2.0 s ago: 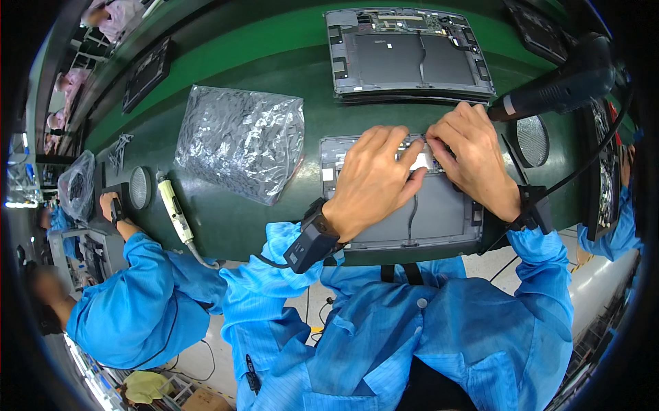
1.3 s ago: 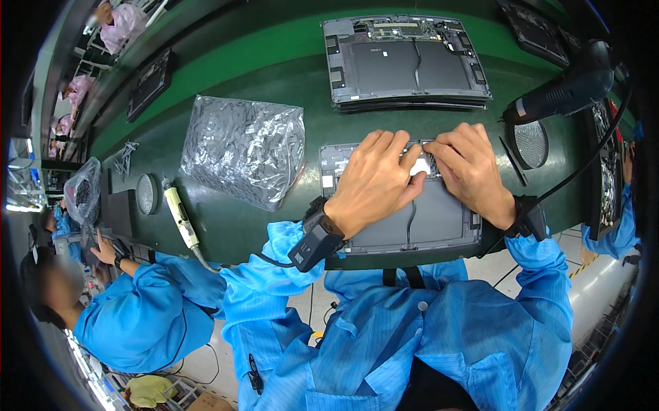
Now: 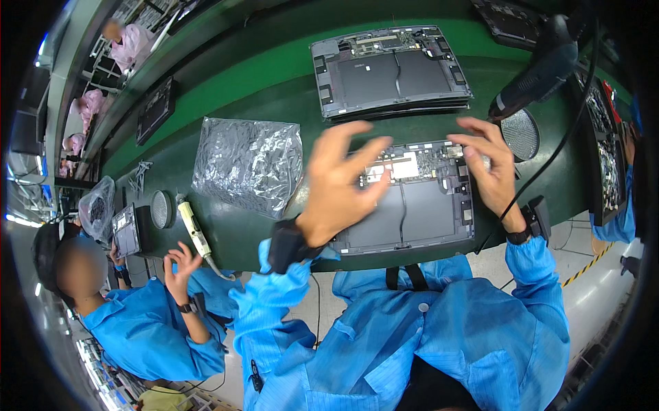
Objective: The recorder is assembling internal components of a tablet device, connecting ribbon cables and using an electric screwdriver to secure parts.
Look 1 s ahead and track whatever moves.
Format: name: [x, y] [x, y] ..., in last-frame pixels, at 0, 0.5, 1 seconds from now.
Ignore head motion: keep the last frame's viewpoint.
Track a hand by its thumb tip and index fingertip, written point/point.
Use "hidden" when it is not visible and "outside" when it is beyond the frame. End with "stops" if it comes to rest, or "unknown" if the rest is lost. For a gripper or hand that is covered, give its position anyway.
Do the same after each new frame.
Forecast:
open grey tablet chassis: [399, 197] [390, 198] [250, 37]
left hand: [380, 168]/[384, 143] [324, 198]/[299, 170] [198, 59]/[191, 55]
right hand: [466, 151]/[453, 137] [457, 190]/[461, 160] [538, 118]/[533, 120]

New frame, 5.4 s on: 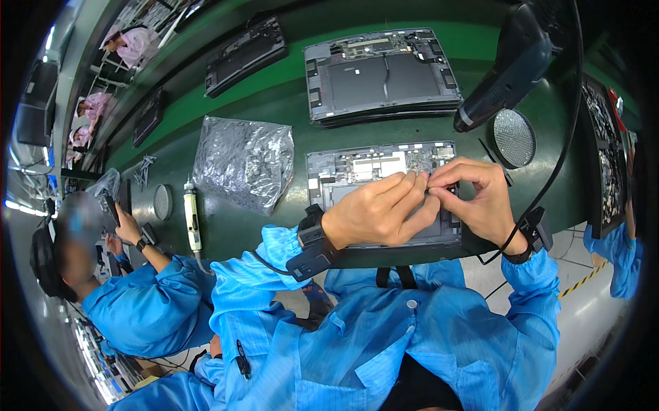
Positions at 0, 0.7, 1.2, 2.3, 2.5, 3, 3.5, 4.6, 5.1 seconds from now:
black electric screwdriver: [510, 74] [510, 74] [510, 74] [594, 112] [592, 120] [592, 137] [589, 140] [502, 95] [465, 99]
left hand: [414, 201]/[424, 191] [410, 176]/[406, 171] [414, 197]/[426, 170] [394, 195]/[418, 171] [394, 196]/[418, 172] [393, 197]/[417, 173] [393, 198]/[417, 172] [412, 195]/[429, 169] [415, 197]/[430, 170]
right hand: [436, 194]/[433, 182] [449, 175]/[446, 165] [446, 177]/[439, 165] [573, 105]/[567, 96] [568, 111]/[566, 104] [576, 130]/[571, 117] [575, 137]/[566, 127] [484, 108]/[467, 91] [461, 113]/[444, 98]

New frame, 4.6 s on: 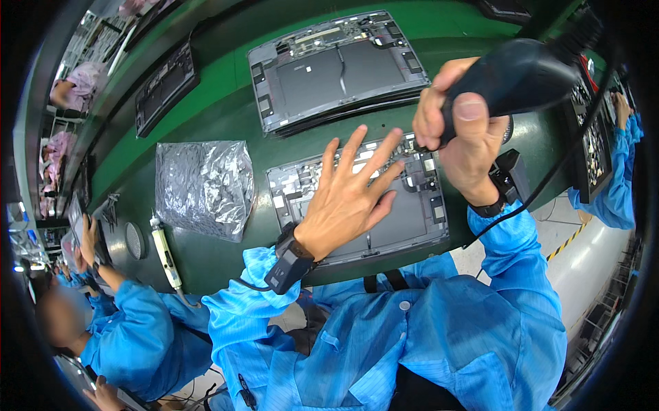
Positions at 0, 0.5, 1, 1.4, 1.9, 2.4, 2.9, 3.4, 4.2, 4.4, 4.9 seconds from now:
black electric screwdriver: [499, 84] [464, 89] [454, 97] [463, 99] [561, 92] [554, 93] [562, 99] [503, 97] [486, 112] stops
left hand: [387, 195]/[401, 164] [390, 197]/[402, 165] [392, 196]/[402, 166] [394, 195]/[404, 165] [372, 203]/[391, 174] [367, 202]/[387, 173] [376, 200]/[390, 169] [403, 165]/[391, 143] [405, 163]/[391, 145] [406, 163]/[393, 145] [408, 166]/[395, 142]
right hand: [465, 97]/[439, 76] [437, 105]/[411, 87] [424, 112]/[410, 100] [421, 107]/[410, 101] [543, 88]/[525, 77] [528, 91]/[511, 81] [548, 93]/[522, 72] [472, 112]/[441, 90] [459, 129]/[434, 100] [452, 125]/[435, 106] [453, 119]/[429, 101]

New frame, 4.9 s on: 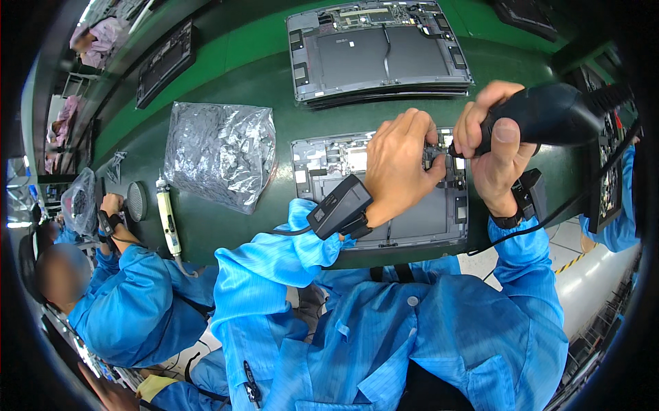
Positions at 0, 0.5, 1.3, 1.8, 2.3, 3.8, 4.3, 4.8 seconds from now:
black electric screwdriver: [533, 117] [551, 75] stops
tiny black component: hidden [422, 120] [408, 119] [410, 122] [405, 136] hidden hidden hidden
left hand: [437, 159]/[429, 133] [417, 130]/[409, 123] [399, 120]/[396, 118] [402, 124]/[400, 122] [390, 156]/[396, 138] [393, 163]/[395, 135] stops
right hand: [503, 119]/[478, 97] [550, 77]/[566, 60] [415, 118]/[417, 112] [419, 125]/[422, 116] [420, 143]/[421, 133] [413, 129]/[412, 122] stops

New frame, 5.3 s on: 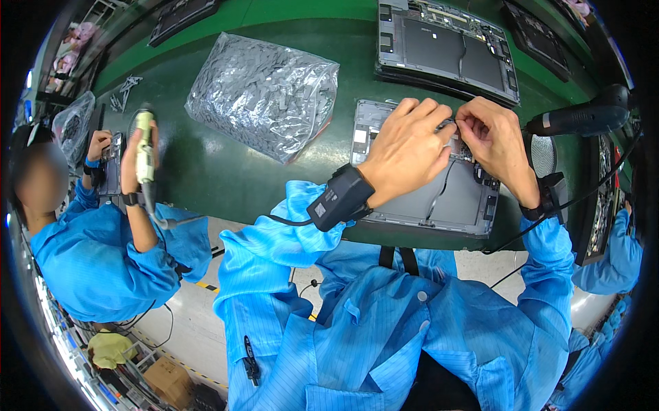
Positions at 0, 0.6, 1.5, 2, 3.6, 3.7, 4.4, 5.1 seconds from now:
thin black pry stick: hidden hidden [527, 170] [515, 181] [486, 126] [486, 125] [530, 162] [530, 162]
left hand: [444, 151]/[450, 130] [444, 152]/[449, 128] [435, 150]/[448, 128] [418, 147]/[432, 127] [442, 156]/[450, 131] stops
right hand: [465, 125]/[465, 119] [460, 118]/[462, 114] [522, 196]/[529, 189] [515, 189]/[518, 182] [464, 129]/[460, 120] [464, 129]/[460, 120] [493, 169]/[500, 154] [462, 135]/[465, 128]

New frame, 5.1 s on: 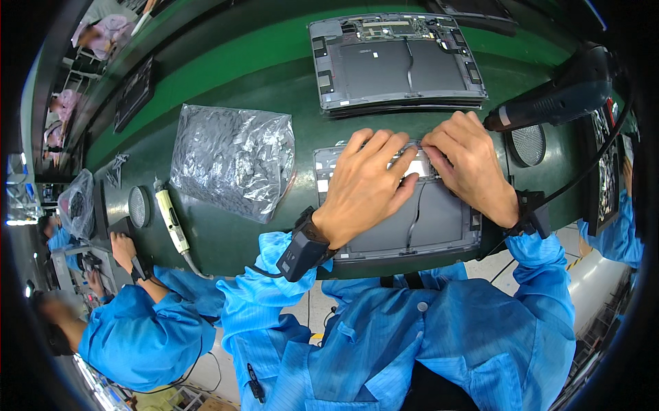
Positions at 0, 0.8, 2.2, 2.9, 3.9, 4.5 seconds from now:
open grey tablet chassis: [398, 201] [399, 201] [406, 203] [403, 200] [402, 201] [374, 206]
left hand: [408, 176]/[413, 151] [409, 174]/[415, 151] [397, 169]/[403, 151] [390, 185]/[401, 155] [399, 179]/[408, 151] [301, 210]/[277, 178]
right hand: [430, 150]/[431, 143] [437, 159]/[431, 147] [480, 159]/[462, 137] [439, 169]/[431, 151] [447, 170]/[443, 159] [446, 206]/[457, 174]

